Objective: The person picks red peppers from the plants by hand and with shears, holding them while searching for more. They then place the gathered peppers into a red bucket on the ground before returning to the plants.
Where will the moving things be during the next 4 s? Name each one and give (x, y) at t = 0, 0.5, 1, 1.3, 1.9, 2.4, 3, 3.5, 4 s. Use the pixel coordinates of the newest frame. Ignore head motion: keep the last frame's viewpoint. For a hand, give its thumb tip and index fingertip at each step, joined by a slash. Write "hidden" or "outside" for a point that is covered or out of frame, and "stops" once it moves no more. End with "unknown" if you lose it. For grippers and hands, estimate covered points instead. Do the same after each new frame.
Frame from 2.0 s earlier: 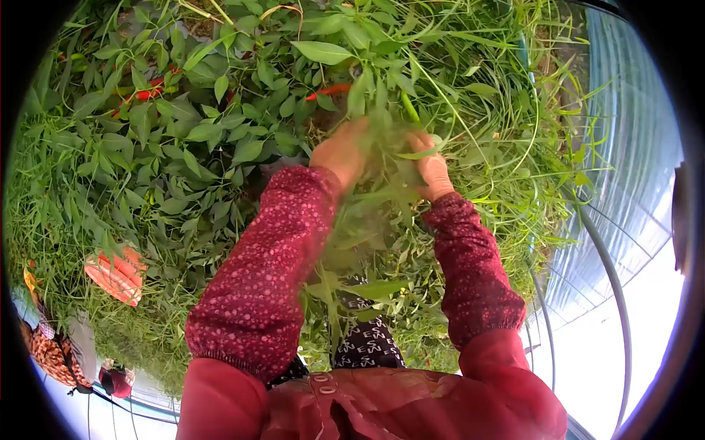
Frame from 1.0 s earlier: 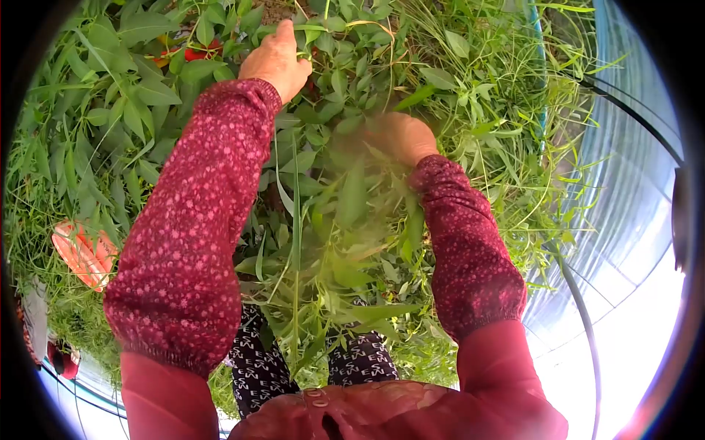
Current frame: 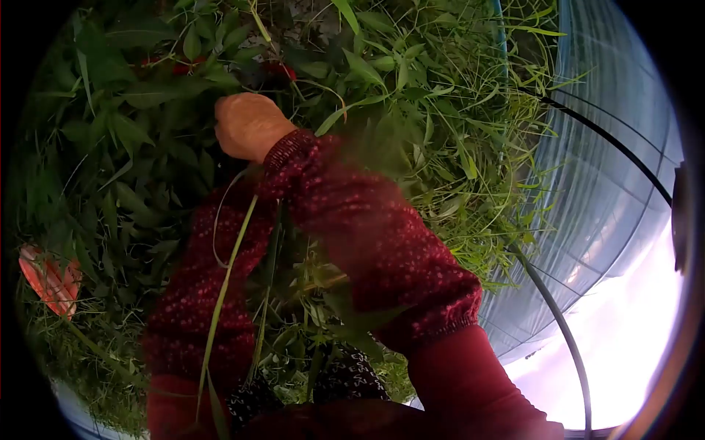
bunch of red and orange peppers: hidden hidden (296, 67) (350, 87) (337, 119) (310, 101) (317, 128) (313, 160) (307, 208)
left hand: (282, 172)/(282, 161) (279, 175)/(279, 169) (255, 168)/(258, 165) (221, 123)/(221, 118) (252, 119)/(247, 96) (252, 133)/(248, 121) (219, 162)/(212, 150) (294, 177)/(291, 172) (269, 157)/(268, 154)
right hand: (223, 135)/(227, 131) (271, 91)/(271, 68) (288, 93)/(295, 84) (317, 83)/(309, 88) (319, 136)/(310, 143) (287, 130)/(272, 124) (300, 156)/(291, 149) (300, 207)/(275, 199) (312, 220)/(288, 211)

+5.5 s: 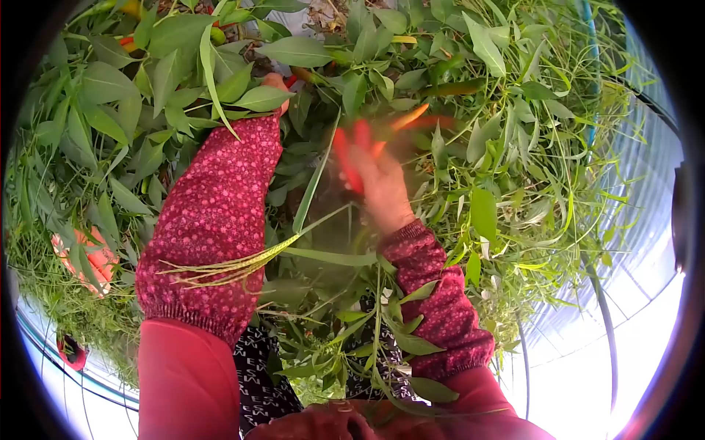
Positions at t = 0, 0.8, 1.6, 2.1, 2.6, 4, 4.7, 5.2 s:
bunch of red and orange peppers: (361, 152) (342, 165) (310, 200) (317, 201) (317, 202) (167, 217) (69, 308) (51, 343)
left hand: (284, 81)/(281, 73) (337, 212)/(315, 214) (247, 225)/(238, 216) (232, 162)/(252, 151) (227, 167)/(224, 160) (195, 296)/(183, 298) (113, 348)/(112, 352) (65, 351)/(65, 350)
right hand: (356, 148)/(349, 150) (335, 183)/(334, 170) (319, 221)/(320, 203) (327, 223)/(331, 213) (326, 227)/(331, 215) (189, 268)/(180, 210) (79, 333)/(77, 308) (52, 351)/(51, 343)

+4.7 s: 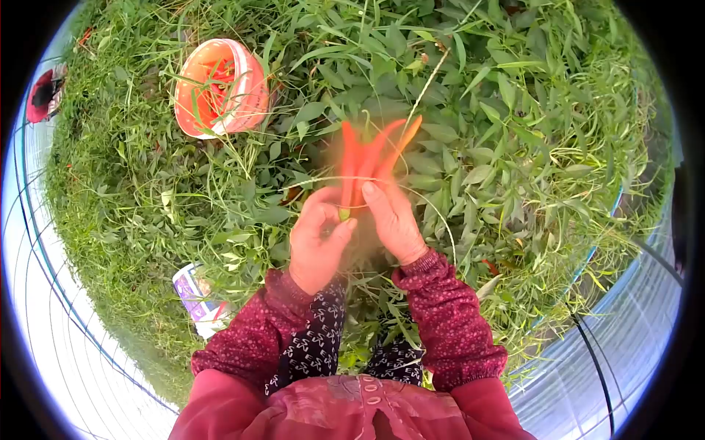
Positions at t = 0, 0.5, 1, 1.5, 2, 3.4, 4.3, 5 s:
bunch of red and orange peppers: (366, 159) (150, 69) (193, 61) hidden hidden hidden hidden hidden
left hand: (350, 225)/(339, 224) (146, 104)/(146, 102) (194, 81)/(196, 86) (202, 109)/(197, 105) (415, 153)/(419, 145) (478, 187)/(482, 176) (483, 198)/(480, 195) (489, 200)/(489, 200)
right hand: (369, 186)/(363, 167) (144, 74)/(147, 69) (187, 64)/(191, 61) (267, 128)/(269, 123) (497, 183)/(499, 158) (510, 210)/(503, 200) (533, 185)/(525, 177) (517, 185)/(520, 178)

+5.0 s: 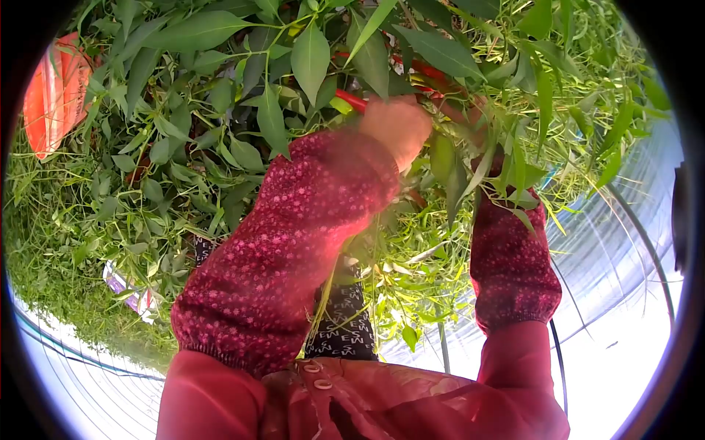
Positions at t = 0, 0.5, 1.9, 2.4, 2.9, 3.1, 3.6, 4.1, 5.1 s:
bunch of red peppers: (352, 102) (341, 105) (297, 165) (295, 169) (297, 171) (299, 173) (237, 175) (261, 129) (286, 147)
single red pepper: hidden hidden (454, 253) (410, 412) hidden (425, 119) (408, 174) (412, 179) hidden
left hand: (405, 130)/(406, 128) (396, 142)/(397, 142) (354, 183)/(351, 180) (371, 188)/(369, 188) (348, 205)/(346, 204) (356, 197)/(358, 197) (296, 161)/(308, 142) (322, 136)/(322, 128) (303, 105)/(307, 91)
right hand: (455, 98)/(459, 87) (452, 112)/(457, 98) (445, 235)/(432, 230) (279, 320)/(246, 282) (215, 186)/(153, 136) (314, 121)/(325, 111) (338, 154)/(343, 139) (348, 151)/(348, 147) (393, 119)/(390, 118)

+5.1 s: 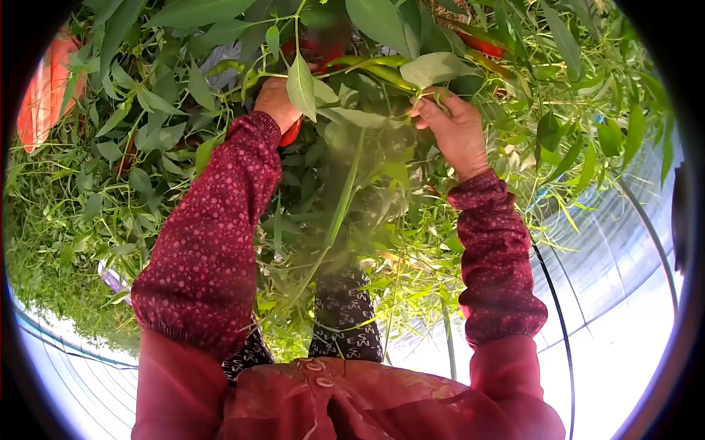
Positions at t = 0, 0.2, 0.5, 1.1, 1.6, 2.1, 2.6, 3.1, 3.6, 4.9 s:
bunch of red peppers: (290, 132) hidden hidden hidden hidden (315, 120) (305, 154) (338, 169) hidden hidden
single red pepper: hidden hidden hidden (487, 136) (486, 136) (475, 149) (478, 150) (490, 144) (501, 135) (496, 138)
left hand: (310, 85)/(315, 70) (307, 89)/(312, 81) (330, 156)/(330, 142) (324, 94)/(333, 89) (323, 92)/(329, 86) (337, 129)/(337, 116) (326, 172)/(330, 157) (358, 207)/(362, 193) (349, 82)/(346, 67) (354, 116)/(360, 109)
right hand: (418, 102)/(413, 101) (425, 100)/(420, 100) (427, 98)/(421, 96) (477, 64)/(469, 63) (475, 66)/(467, 65) (457, 83)/(449, 81) (458, 80)/(450, 77) (469, 67)/(461, 64) (485, 59)/(474, 56) (481, 80)/(473, 75)

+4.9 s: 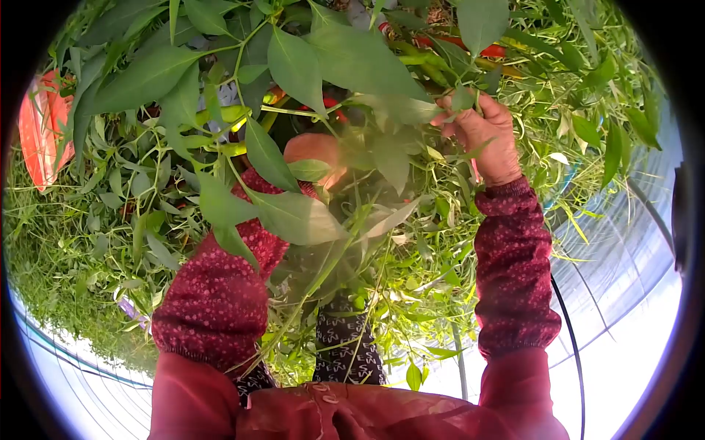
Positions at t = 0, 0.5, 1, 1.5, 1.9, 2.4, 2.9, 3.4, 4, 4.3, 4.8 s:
bunch of red peppers: hidden hidden (289, 182) (273, 232) (205, 254) hidden hidden hidden hidden hidden hidden
left hand: (335, 152)/(343, 143) (352, 138)/(344, 121) (328, 170)/(338, 174) (300, 243)/(299, 224) (232, 311)/(212, 290) unknown
right hand: (450, 102)/(442, 97) (441, 108)/(435, 101) (429, 118)/(422, 112) (403, 125)/(398, 119) (300, 194)/(306, 127) unknown

